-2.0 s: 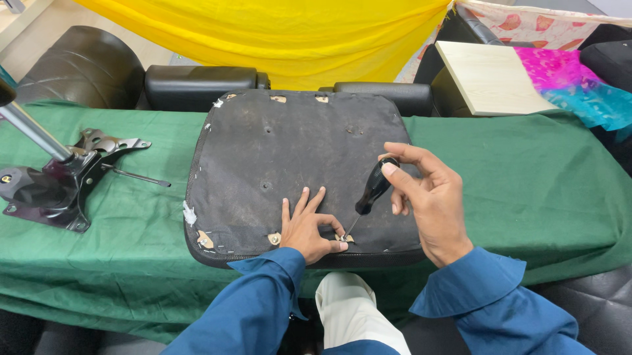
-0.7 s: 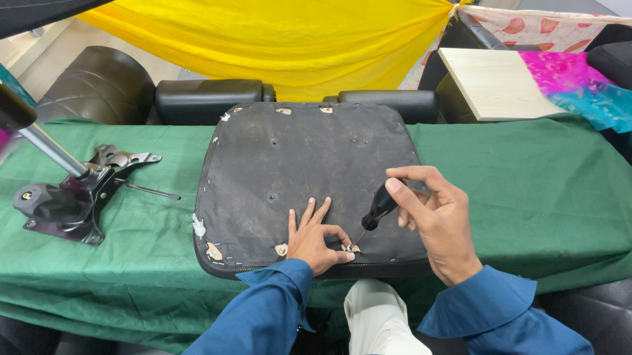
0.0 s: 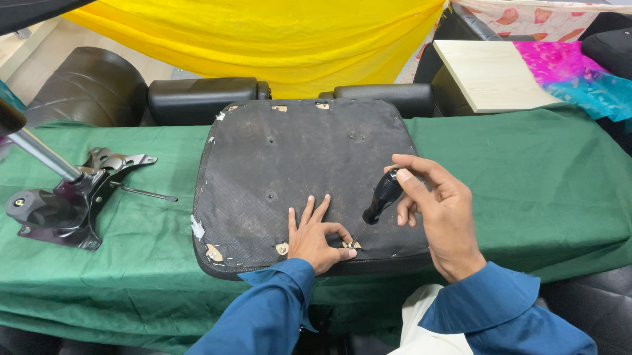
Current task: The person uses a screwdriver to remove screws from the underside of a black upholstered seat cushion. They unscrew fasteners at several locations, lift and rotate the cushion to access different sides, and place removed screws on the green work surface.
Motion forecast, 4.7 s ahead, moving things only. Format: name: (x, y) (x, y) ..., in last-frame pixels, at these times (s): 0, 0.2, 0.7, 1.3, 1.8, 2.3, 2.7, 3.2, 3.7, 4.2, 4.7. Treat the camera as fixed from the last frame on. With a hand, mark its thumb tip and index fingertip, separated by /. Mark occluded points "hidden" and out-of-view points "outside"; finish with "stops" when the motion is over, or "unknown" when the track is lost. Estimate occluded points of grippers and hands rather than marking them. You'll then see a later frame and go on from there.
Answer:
black-handled screwdriver: (377, 207) (375, 209) (377, 212) (378, 210) (378, 209) (375, 208) (391, 186) (374, 178) (360, 180) stops
right hand: (402, 179)/(395, 165) (392, 180)/(389, 170) (393, 182)/(389, 171) (392, 187)/(392, 171) (392, 188)/(393, 168) (386, 189)/(389, 169) (417, 167)/(417, 142) (386, 213)/(382, 201) (375, 233)/(377, 224) (381, 209)/(355, 212) (342, 241)/(348, 232)

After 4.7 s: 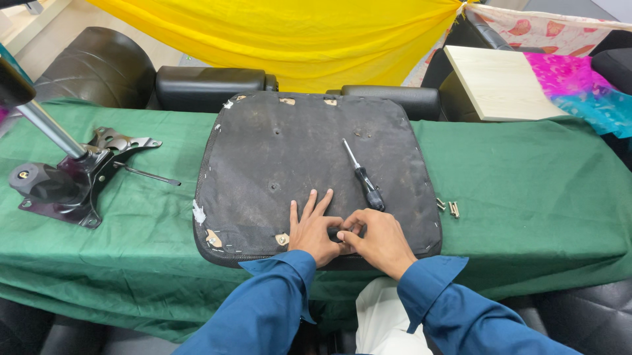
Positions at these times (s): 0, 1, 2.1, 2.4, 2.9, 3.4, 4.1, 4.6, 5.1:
short silver screw: hidden hidden (353, 229) (353, 226) hidden hidden hidden hidden (467, 212)
left hand: (354, 249)/(346, 232) (353, 256)/(344, 234) (351, 228)/(348, 231) (352, 228)/(349, 226) (347, 239)/(338, 214) (346, 234)/(329, 195) (347, 232)/(329, 195) (347, 232)/(329, 195) (345, 238)/(328, 196)
right hand: (341, 236)/(348, 227) (350, 241)/(351, 235) (349, 230)/(353, 223) (355, 226)/(351, 222) (388, 210)/(385, 206) (452, 198)/(454, 196) (467, 206)/(470, 206) (476, 189)/(485, 186) (362, 212)/(379, 188)

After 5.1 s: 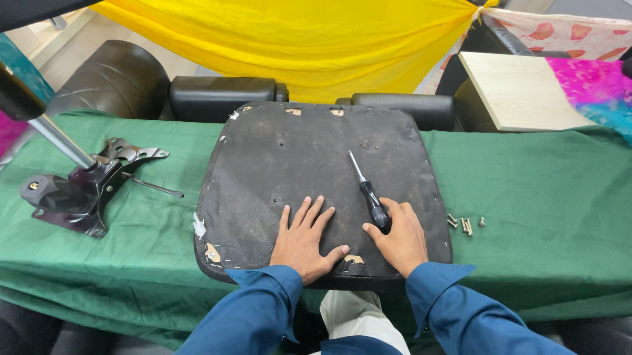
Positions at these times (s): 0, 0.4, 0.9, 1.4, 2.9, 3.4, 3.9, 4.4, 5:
black-handled screwdriver: (368, 191) (376, 184) (353, 205) (316, 219) (281, 231) (277, 228) (274, 230) (275, 226) (280, 221)
left hand: (347, 250)/(330, 207) (329, 255)/(311, 211) (316, 267)/(291, 222) (305, 274)/(274, 227) (290, 256)/(278, 258) (290, 261)/(278, 246) (289, 259)/(277, 257) stops
right hand: (365, 224)/(383, 199) (393, 194)/(400, 184) (376, 185)/(379, 159) (329, 204)/(330, 172) (272, 225)/(267, 187) (265, 226)/(260, 190) (267, 233)/(255, 192) (270, 217)/(262, 189) (281, 199)/(276, 181)

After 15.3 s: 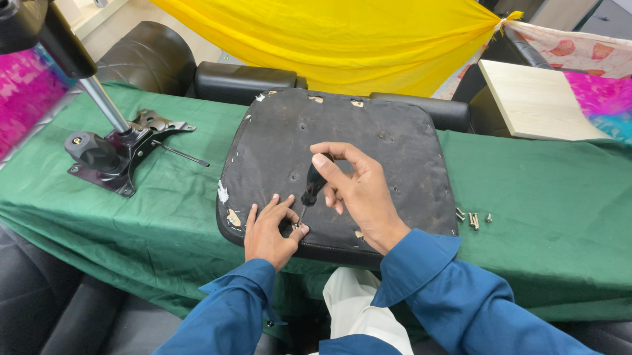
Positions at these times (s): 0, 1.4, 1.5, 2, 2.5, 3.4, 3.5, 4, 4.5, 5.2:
right hand: (321, 161)/(314, 152) (333, 159)/(325, 142) (337, 154)/(324, 147) (331, 161)/(324, 146) (337, 158)/(327, 144) (320, 161)/(319, 156) (321, 162)/(318, 153) (319, 161)/(317, 153) (314, 163)/(315, 154) (319, 161)/(314, 148)

